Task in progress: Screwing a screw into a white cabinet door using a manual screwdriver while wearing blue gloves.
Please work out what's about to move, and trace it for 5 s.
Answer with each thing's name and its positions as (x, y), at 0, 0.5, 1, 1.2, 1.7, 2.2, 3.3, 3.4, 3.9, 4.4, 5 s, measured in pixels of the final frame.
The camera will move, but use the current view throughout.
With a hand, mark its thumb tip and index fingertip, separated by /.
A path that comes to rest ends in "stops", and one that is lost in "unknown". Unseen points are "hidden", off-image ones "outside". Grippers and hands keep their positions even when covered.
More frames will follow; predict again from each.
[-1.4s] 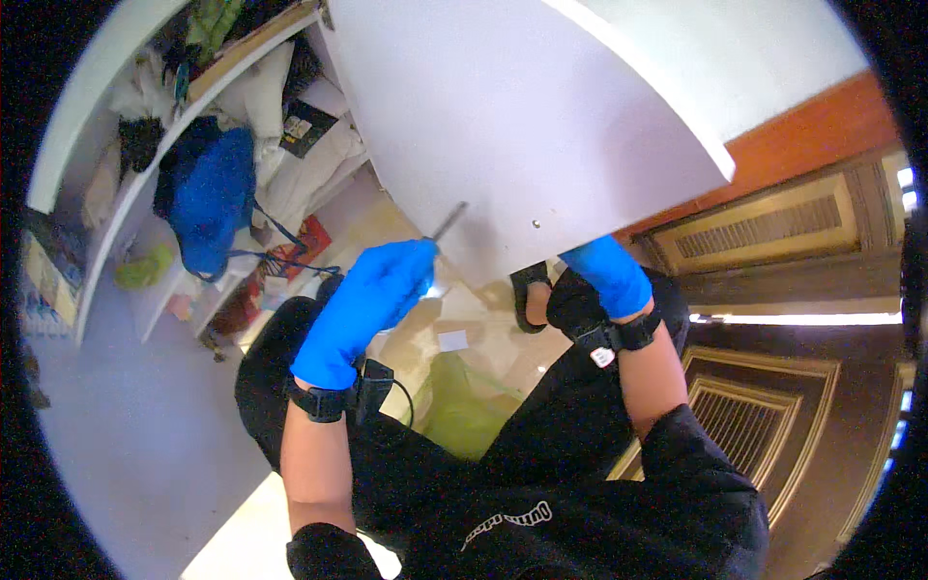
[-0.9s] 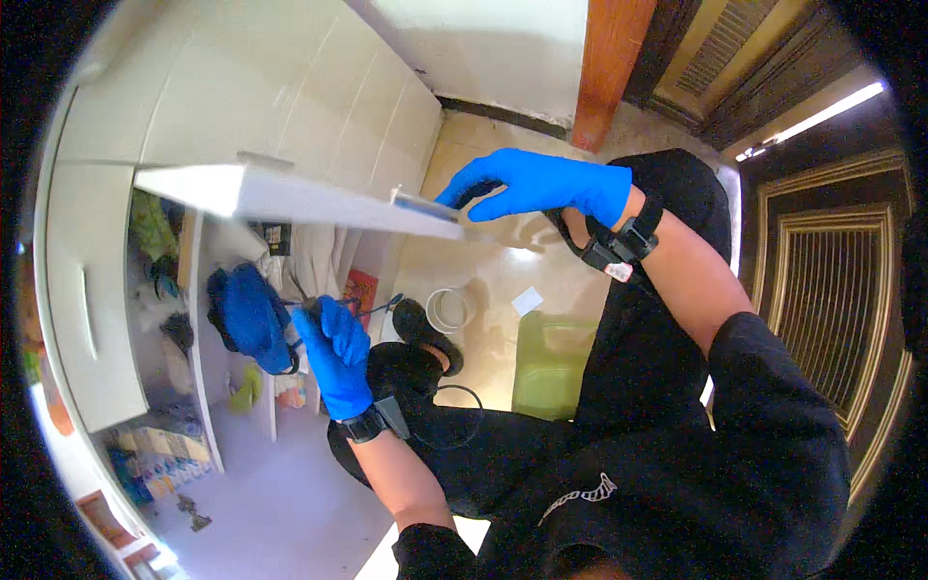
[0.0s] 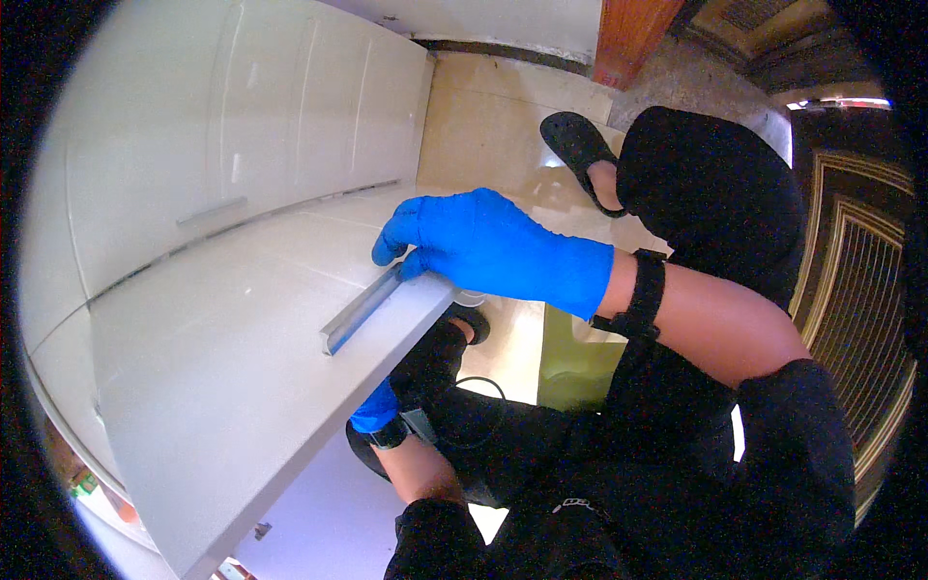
white cabinet door: (246, 355) (250, 360) (254, 356) (260, 352) (258, 341) (349, 130) (236, 125) (224, 93) (166, 99) (295, 85) (305, 122)
silver metal bar handle: (370, 302) (361, 311) (365, 312) (366, 310) (385, 270) hidden hidden hidden hidden hidden hidden
left hand: (365, 345)/(348, 327) (359, 346)/(336, 334) (357, 348)/(334, 330) (361, 349)/(351, 331) (300, 331)/(324, 315) (241, 361)/(267, 373) (248, 363)/(243, 328) (247, 353)/(247, 319) (245, 266)/(266, 242) (317, 224)/(354, 209) (328, 212)/(366, 200)
right hand: (421, 259)/(392, 253) (411, 268)/(401, 267) (429, 263)/(406, 263) (435, 262)/(405, 260) (439, 253)/(417, 242) (429, 192)/(427, 165) (397, 164)/(394, 135) (426, 134)/(414, 122) (448, 127)/(440, 111) (428, 114)/(421, 104) (407, 152)/(402, 129)

